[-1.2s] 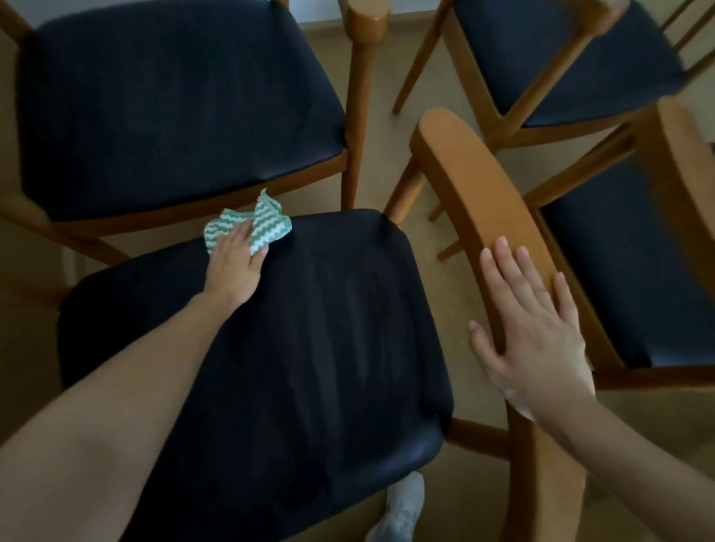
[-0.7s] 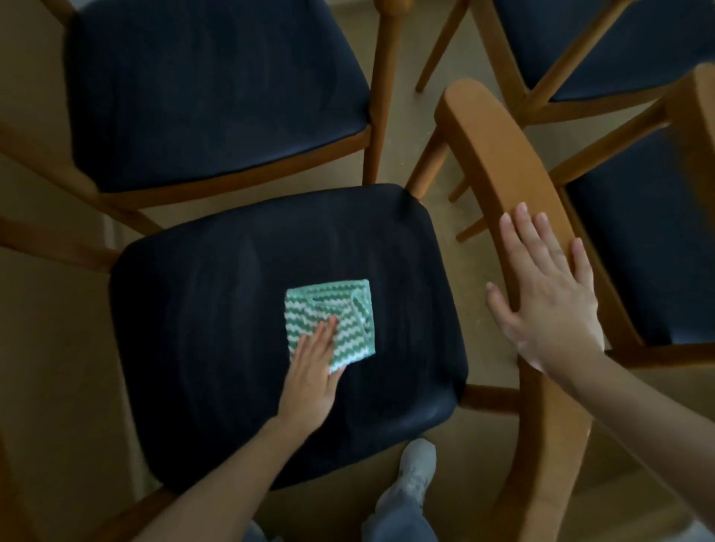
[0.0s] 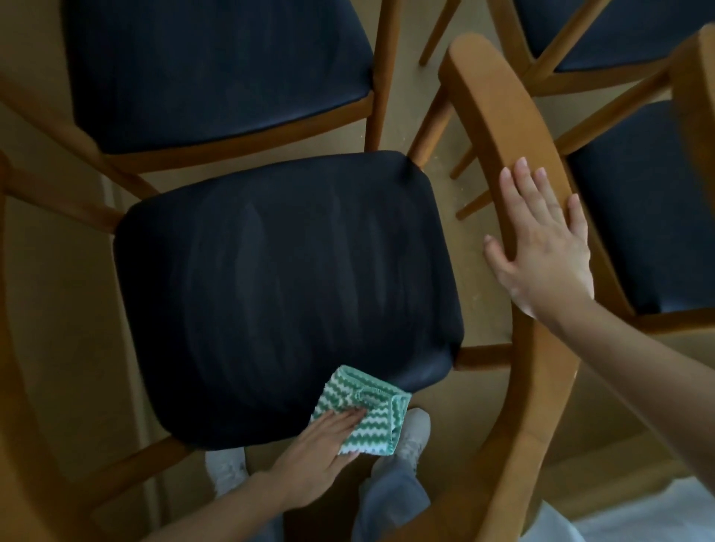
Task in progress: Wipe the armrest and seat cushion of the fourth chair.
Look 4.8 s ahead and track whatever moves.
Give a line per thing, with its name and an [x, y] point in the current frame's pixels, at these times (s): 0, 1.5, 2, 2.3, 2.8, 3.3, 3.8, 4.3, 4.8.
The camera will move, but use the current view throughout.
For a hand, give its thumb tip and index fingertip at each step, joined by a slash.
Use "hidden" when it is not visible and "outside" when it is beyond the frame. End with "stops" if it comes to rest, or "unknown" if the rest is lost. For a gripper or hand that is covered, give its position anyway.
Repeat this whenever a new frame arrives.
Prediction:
green and white zigzag cloth: [363, 410] [360, 247] [383, 383] [390, 440] [326, 126] [339, 260] [355, 366] [359, 427] [301, 385]
left hand: [362, 453]/[372, 400] [365, 272]/[360, 238] [391, 416]/[393, 373] [389, 407]/[385, 420] [335, 143]/[332, 143] [347, 292]/[343, 269] [358, 383]/[356, 368] [353, 418]/[340, 446] [299, 402]/[303, 425]
right hand: [487, 231]/[508, 164] [486, 232]/[509, 165] [487, 233]/[507, 168] [487, 234]/[508, 169] [486, 232]/[507, 170] [486, 231]/[506, 169] [484, 230]/[508, 165] [486, 228]/[514, 162] [463, 300]/[485, 216]

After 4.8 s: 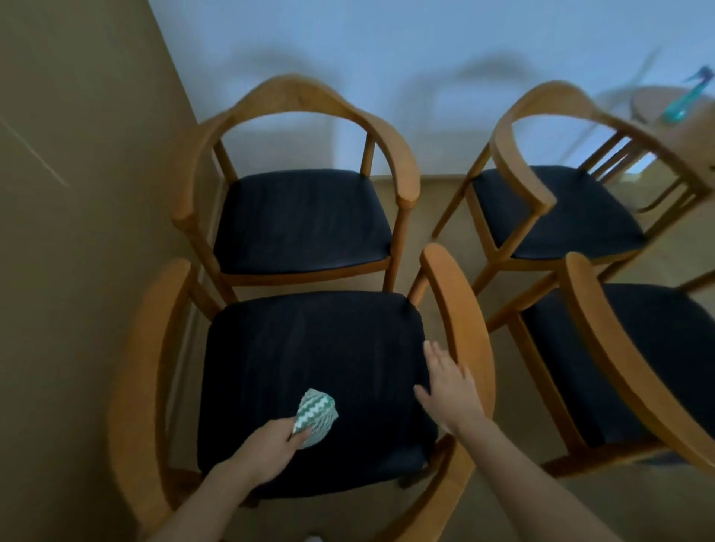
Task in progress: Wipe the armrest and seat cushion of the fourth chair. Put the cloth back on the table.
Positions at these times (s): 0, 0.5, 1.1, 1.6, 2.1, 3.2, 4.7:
green and white zigzag cloth: [315, 417] [367, 453] [619, 377] outside outside outside outside
left hand: [312, 426]/[311, 445] [374, 438]/[341, 452] [550, 356]/[530, 321] outside/[691, 280] outside outside outside
right hand: [414, 379]/[429, 334] [374, 469]/[374, 419] [633, 358]/[640, 358] outside outside outside outside

